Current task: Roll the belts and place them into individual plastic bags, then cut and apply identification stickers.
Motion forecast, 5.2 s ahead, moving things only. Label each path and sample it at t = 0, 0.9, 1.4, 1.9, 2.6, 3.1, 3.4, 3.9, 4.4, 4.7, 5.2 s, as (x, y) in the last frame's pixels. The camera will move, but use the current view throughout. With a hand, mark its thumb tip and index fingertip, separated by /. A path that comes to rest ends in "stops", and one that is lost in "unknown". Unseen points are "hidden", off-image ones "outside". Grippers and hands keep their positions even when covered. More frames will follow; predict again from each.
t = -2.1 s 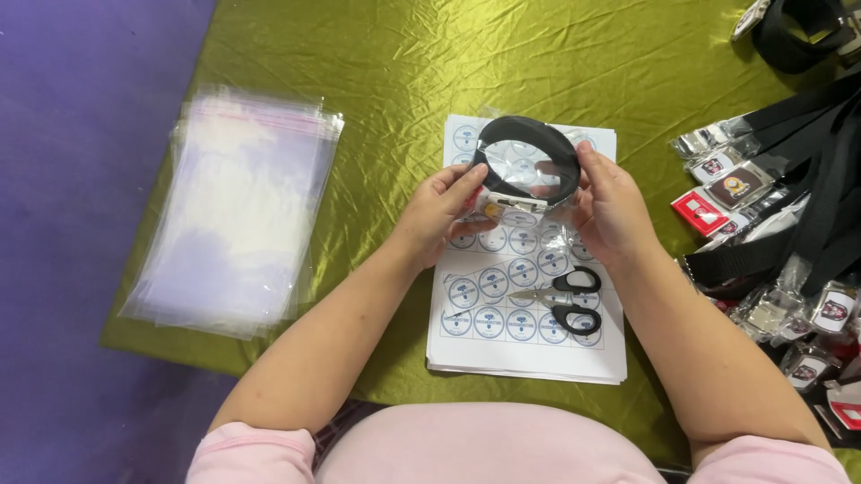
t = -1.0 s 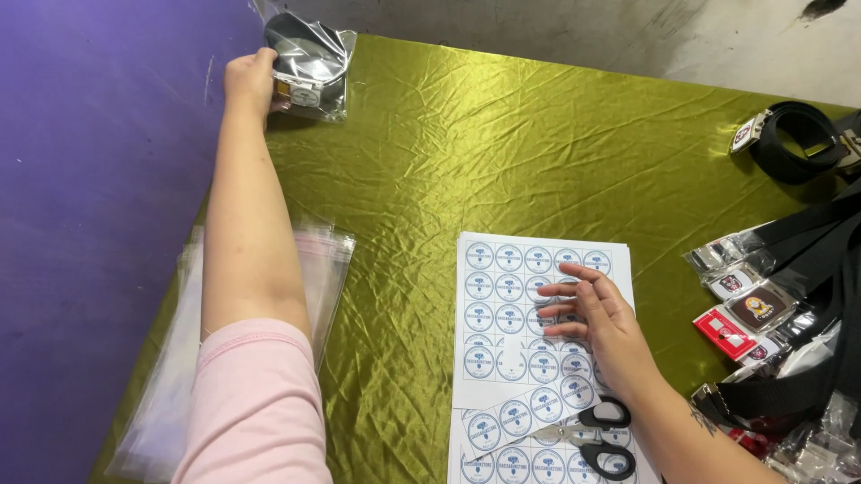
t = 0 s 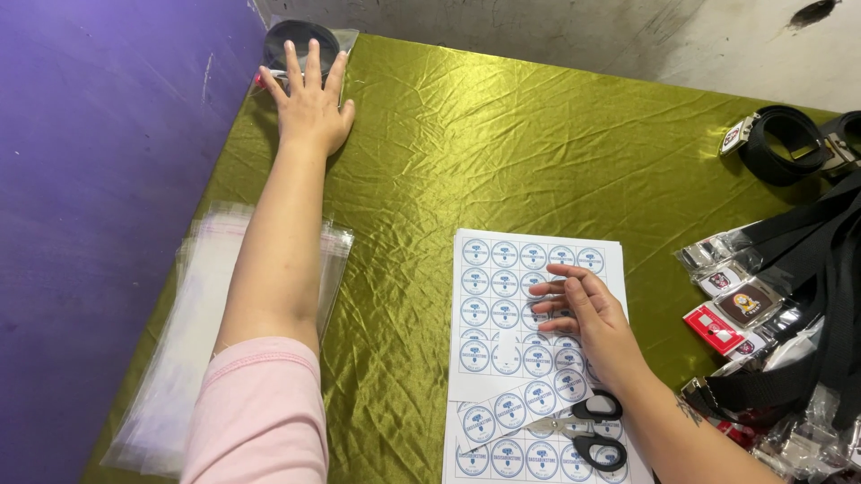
bagged rolled black belt with sticker: (304, 56) (308, 79) (312, 98) stops
black belt with yellow buckle: hidden hidden hidden outside (700, 236) (606, 276) (596, 302) (596, 318) (642, 346) (644, 354) (585, 334)
left hand: (352, 101)/(342, 51) (521, 277)/(516, 235) (509, 275)/(511, 250) (520, 281)/(525, 255) (567, 267)/(573, 270) (346, 134)/(361, 117) (510, 244)/(522, 240) (580, 360)/(565, 350) (505, 345)/(529, 317) (477, 305)/(513, 300) (413, 237)/(421, 241)
right hand: (571, 281)/(548, 270) (543, 292)/(538, 265) outside outside outside/(849, 201) outside (703, 289)/(645, 275) (592, 369)/(581, 310) (666, 332)/(651, 318) (665, 347)/(641, 322) (553, 330)/(550, 323)

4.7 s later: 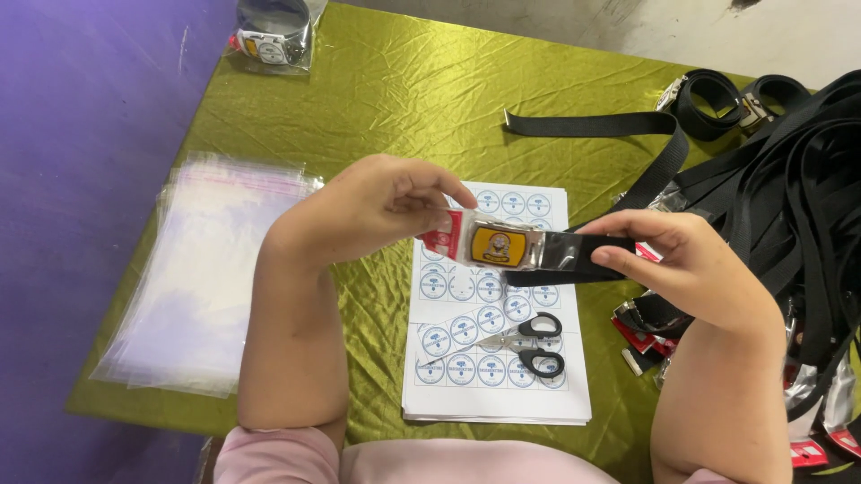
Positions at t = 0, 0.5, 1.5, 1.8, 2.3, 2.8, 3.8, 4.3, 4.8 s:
black belt with yellow buckle: (579, 255) (541, 265) (577, 240) (602, 234) (563, 287) (549, 205) (531, 216) (512, 221) (515, 216)
left hand: (437, 216)/(467, 211) (387, 187)/(394, 191) (419, 224)/(408, 241) (423, 225)/(412, 240) (450, 233)/(442, 239) (449, 234)/(446, 188) (444, 228)/(441, 216) stops
right hand: (599, 256)/(581, 239) (511, 259)/(510, 256) (651, 244)/(648, 237) (718, 228)/(705, 226) (554, 168)/(570, 148) (528, 211)/(516, 195) (593, 224)/(606, 190) (581, 212)/(574, 187) (493, 277)/(486, 252)

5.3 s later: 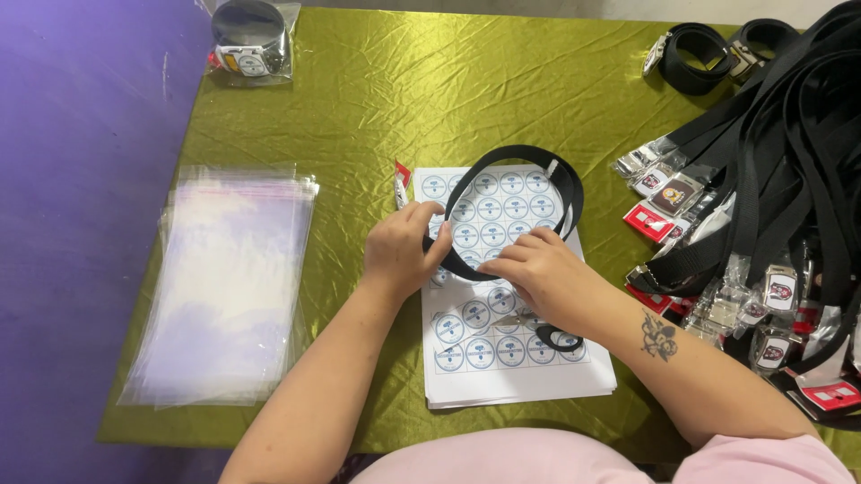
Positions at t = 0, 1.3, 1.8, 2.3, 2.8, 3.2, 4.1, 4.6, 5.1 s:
black belt with yellow buckle: (509, 215) (531, 217) (550, 208) (504, 204) (502, 198) (501, 200) (536, 214) (528, 218) (499, 224)
black-handled scissors: (541, 327) (541, 327) (541, 327) (541, 327) (548, 340) (552, 348) stops
cut strip of round blue stickers: (487, 308) (487, 308) (487, 308) (487, 308) (500, 317) (505, 333) stops
left hand: (449, 224)/(441, 212) (440, 221)/(435, 217) (440, 221)/(435, 220) (465, 237)/(447, 215) (461, 231)/(436, 240) (468, 236)/(449, 240) (432, 212)/(415, 226) (449, 223)/(435, 233) (468, 235)/(452, 240)
right hand: (508, 275)/(485, 270) (582, 264)/(572, 264) (537, 247)/(534, 218) (546, 238)/(531, 233) (550, 327)/(522, 303) (501, 255)/(495, 231) (574, 253)/(561, 244) (530, 245)/(520, 240) (503, 273)/(492, 251)

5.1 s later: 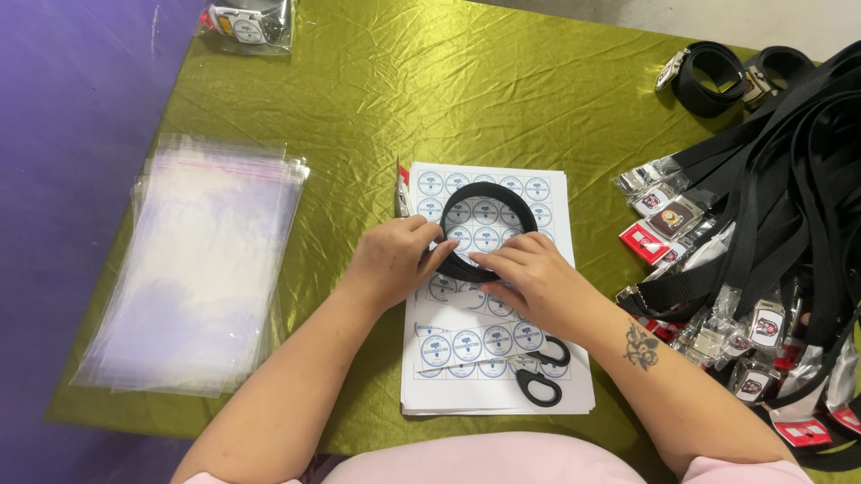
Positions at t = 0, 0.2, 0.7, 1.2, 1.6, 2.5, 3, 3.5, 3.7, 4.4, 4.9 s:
black belt with yellow buckle: (486, 231) (484, 230) (503, 230) (498, 234) (489, 241) (512, 227) (495, 228) (493, 215) (491, 216) (489, 213) (501, 209)
clear plastic bag: hidden hidden hidden hidden hidden hidden hidden hidden hidden (232, 226) (363, 153)
left hand: (452, 240)/(435, 242) (434, 230)/(421, 236) (419, 220)/(410, 224) (438, 233)/(438, 210) (433, 227)/(431, 214) (438, 229)/(433, 224) (419, 238)/(448, 189) (430, 232)/(432, 226) (427, 230)/(428, 216) (268, 204)/(273, 185) (393, 226)/(409, 212)
right hand: (484, 282)/(475, 258) (493, 277)/(478, 265) (537, 269)/(513, 252) (514, 269)/(499, 262) (486, 285)/(481, 272) (512, 270)/(496, 250) (512, 264)/(502, 236) (531, 259)/(508, 236) (495, 262)/(496, 241) (494, 259)/(494, 240) (509, 247)/(523, 239)

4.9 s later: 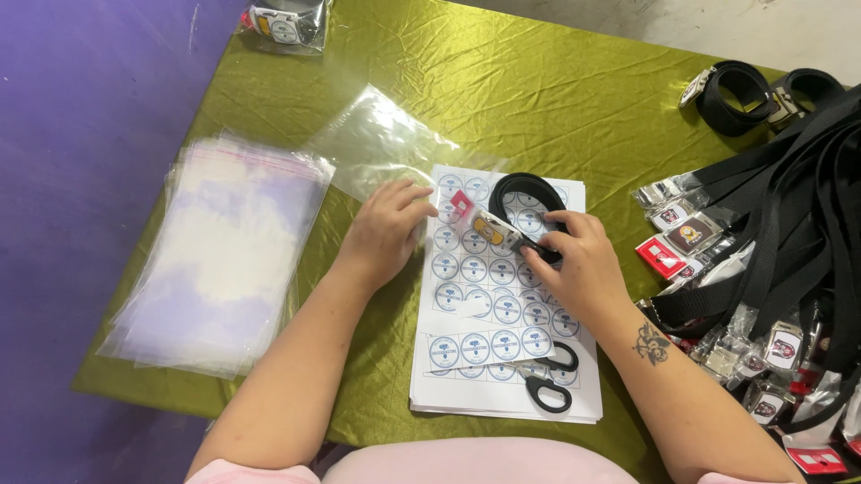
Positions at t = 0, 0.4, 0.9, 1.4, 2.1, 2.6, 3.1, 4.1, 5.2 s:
black belt with yellow buckle: (521, 216) (522, 222) (515, 224) (537, 247) (516, 241) (505, 249) (513, 244) (500, 243) (465, 220)
clear plastic bag: (390, 155) (398, 167) (394, 162) (433, 146) (461, 144) (437, 153) (453, 156) (420, 152) (420, 171)
left hand: (414, 227)/(431, 214) (437, 229)/(447, 214) (419, 218)/(430, 196) (421, 217)/(441, 179) (444, 223)/(480, 192) (449, 226)/(476, 186) (458, 237)/(497, 205) (404, 204)/(453, 188) (426, 238)/(449, 185)
right hand: (527, 254)/(541, 247) (528, 256)/(541, 216) (536, 246)/(531, 223) (553, 261)/(560, 237) (540, 245)/(534, 226) (527, 258)/(524, 235) (532, 251)/(533, 222) (528, 267)/(554, 217) (503, 284)/(497, 267)

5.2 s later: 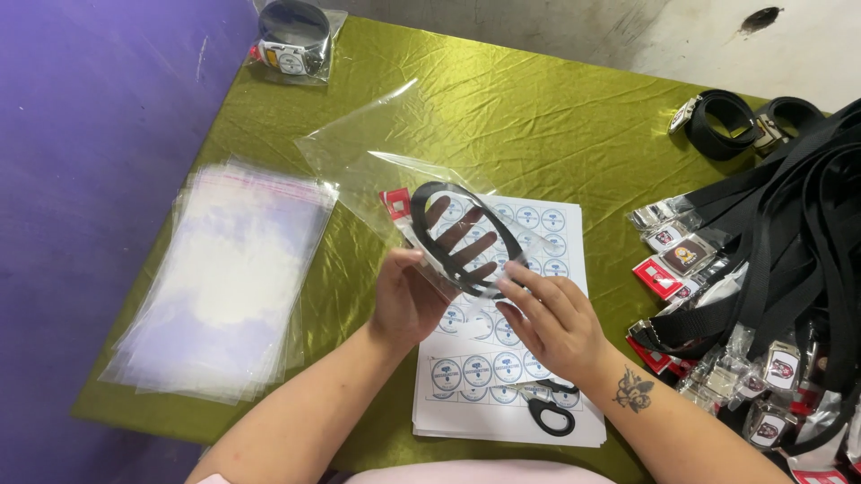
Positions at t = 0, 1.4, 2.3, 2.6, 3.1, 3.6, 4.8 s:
black belt with yellow buckle: (463, 238) (487, 242) (488, 246) (506, 242) (487, 247) (496, 240) (492, 240)
clear plastic bag: (420, 191) (473, 226) (484, 243) (512, 256) (494, 252) stops
left hand: (425, 254)/(447, 204) (472, 279)/(465, 212) (460, 251)/(455, 207) (499, 289)/(482, 226) (455, 251)/(456, 209) (487, 281)/(471, 221) (478, 275)/(464, 221)

